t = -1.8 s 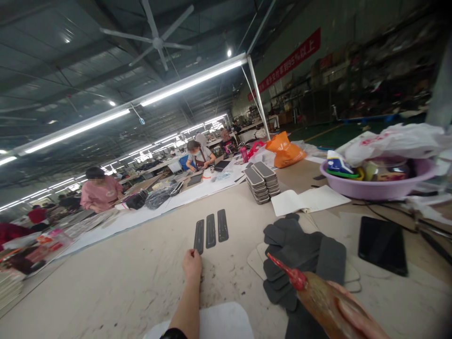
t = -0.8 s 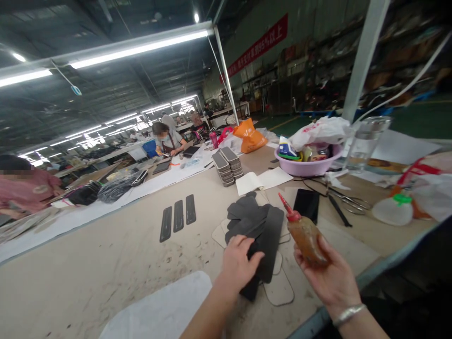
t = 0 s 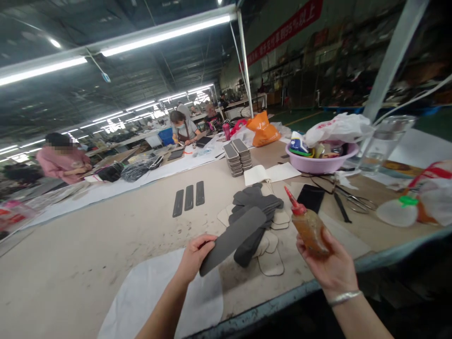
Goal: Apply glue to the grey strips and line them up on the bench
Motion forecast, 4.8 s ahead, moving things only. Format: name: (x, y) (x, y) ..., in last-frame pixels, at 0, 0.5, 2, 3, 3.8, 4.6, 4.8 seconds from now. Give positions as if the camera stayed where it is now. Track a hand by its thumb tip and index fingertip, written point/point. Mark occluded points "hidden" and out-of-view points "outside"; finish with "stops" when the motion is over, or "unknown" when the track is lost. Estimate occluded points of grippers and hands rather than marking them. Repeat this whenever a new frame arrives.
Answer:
glue bottle with red nozzle: (309, 230) (279, 261) (224, 289) (178, 331) (224, 307) (202, 312) (231, 291)
grey strip: (233, 240) (210, 279) (205, 280) (203, 281) (198, 281) (195, 281) (193, 285)
left hand: (214, 242)/(216, 240) (165, 311)/(170, 302) (159, 328)/(166, 322) (158, 331)/(163, 332) (157, 329)/(163, 327) stops
right hand: (322, 230)/(314, 224) (282, 262)/(284, 246) (220, 299)/(230, 276) outside/(182, 314) (220, 320)/(232, 292) (204, 324)/(208, 300) (228, 299)/(236, 277)

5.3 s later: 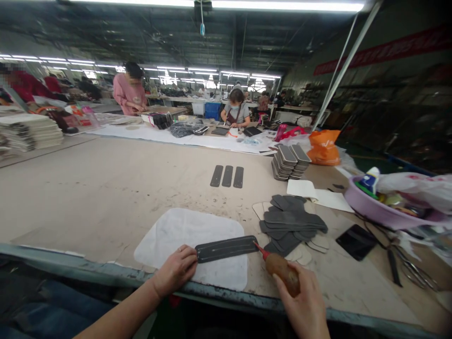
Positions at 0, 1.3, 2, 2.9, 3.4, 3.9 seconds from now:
glue bottle with red nozzle: (282, 271) (382, 280) (367, 279) (373, 270) (381, 271) (380, 273)
grey strip: (227, 248) (256, 167) (252, 181) (248, 178) stops
grey strip: hidden (305, 225) (305, 225) (305, 225) (302, 225) (323, 220)
left hand: (196, 263)/(199, 266) (255, 156)/(250, 157) (259, 193)/(256, 193) (255, 189)/(255, 190) (278, 219)/(276, 213) (284, 211)/(280, 206)
right hand: (279, 276)/(289, 265) (402, 286)/(389, 275) (388, 285)/(376, 276) (395, 275)/(383, 267) (404, 279)/(390, 269) (403, 281)/(389, 269)

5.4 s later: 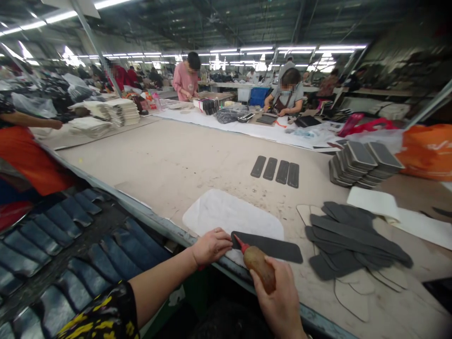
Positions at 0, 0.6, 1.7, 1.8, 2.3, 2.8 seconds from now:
glue bottle with red nozzle: (258, 266) (316, 285) (262, 275) (262, 279) (325, 302) (286, 283)
grey strip: (267, 247) (272, 247) (271, 246) (271, 246) (275, 247) (277, 248)
right hand: (257, 272)/(266, 259) (309, 287)/(328, 280) (259, 281)/(269, 267) (260, 285)/(269, 271) (319, 305)/(337, 297) (285, 290)/(296, 278)

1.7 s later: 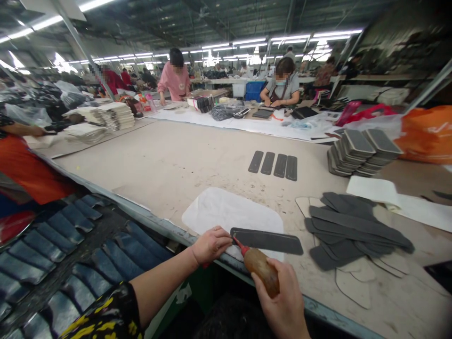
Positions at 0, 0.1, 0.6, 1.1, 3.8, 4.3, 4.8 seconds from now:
glue bottle with red nozzle: (261, 269) (261, 273) (324, 292) (284, 276) hidden hidden (448, 331)
grey strip: (267, 240) (266, 241) (264, 239) (263, 240) (241, 161) (245, 161) (245, 160)
left hand: (230, 245)/(235, 245) (230, 244)/(236, 245) (230, 244)/(236, 244) (231, 244)/(236, 244) (238, 169)/(236, 170) (246, 172)/(245, 174) unknown
right hand: (258, 275)/(267, 261) (259, 279)/(268, 265) (318, 295)/(336, 286) (284, 282)/(294, 270) unknown

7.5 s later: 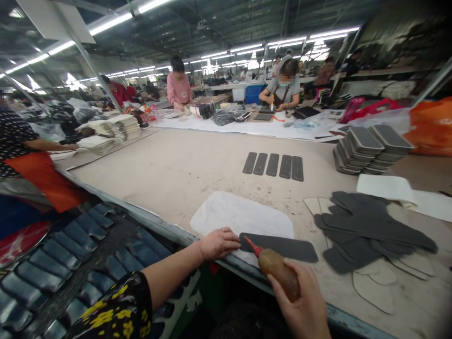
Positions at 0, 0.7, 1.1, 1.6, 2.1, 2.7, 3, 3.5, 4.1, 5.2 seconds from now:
glue bottle with red nozzle: (277, 271) (312, 279) (356, 296) (281, 276) (278, 284) (369, 315) (329, 297) (349, 300) (367, 308) outside
grey strip: (278, 247) (276, 246) (276, 246) (279, 247) (279, 247) (276, 246) (276, 245) (276, 245) (275, 246) (319, 151)
left hand: (235, 249)/(244, 249) (236, 249)/(244, 249) (236, 249)/(243, 248) (236, 250)/(243, 249) (237, 250)/(243, 249) (237, 249)/(243, 248) (238, 249)/(245, 247) (240, 248)/(245, 248) (240, 247)/(246, 248) (339, 124)/(329, 126)
right hand: (274, 277)/(285, 263) (308, 285)/(323, 273) (349, 296)/(374, 292) (278, 281)/(288, 267) (276, 290)/(283, 275) (360, 315)/(387, 309) (325, 301)/(341, 289) (341, 301)/(362, 293) (358, 307)/(380, 300) outside

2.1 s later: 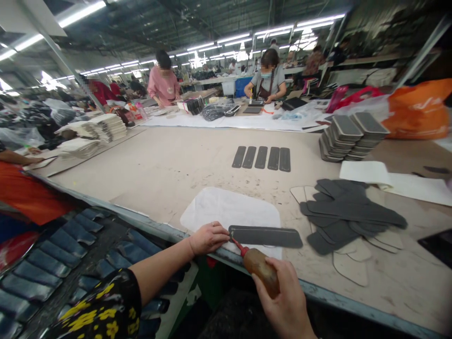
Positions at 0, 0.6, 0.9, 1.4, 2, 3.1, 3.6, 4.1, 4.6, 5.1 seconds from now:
glue bottle with red nozzle: (261, 270) (342, 289) (306, 277) (325, 277) (340, 283) outside outside outside outside outside
grey strip: (266, 236) (262, 235) (262, 234) (263, 235) (262, 235) (299, 141) (303, 168) (299, 161) stops
left hand: (225, 243)/(231, 241) (225, 241)/(231, 240) (226, 241)/(233, 239) (227, 240)/(233, 240) (228, 240)/(234, 240) (315, 113)/(307, 116) (315, 177)/(309, 178) (309, 172)/(305, 173) (323, 175)/(319, 173) (329, 213)/(328, 204)
right hand: (259, 276)/(265, 261) (333, 290)/(357, 282) (302, 281)/(317, 268) (317, 279)/(336, 270) (332, 282)/(352, 274) outside outside outside outside outside

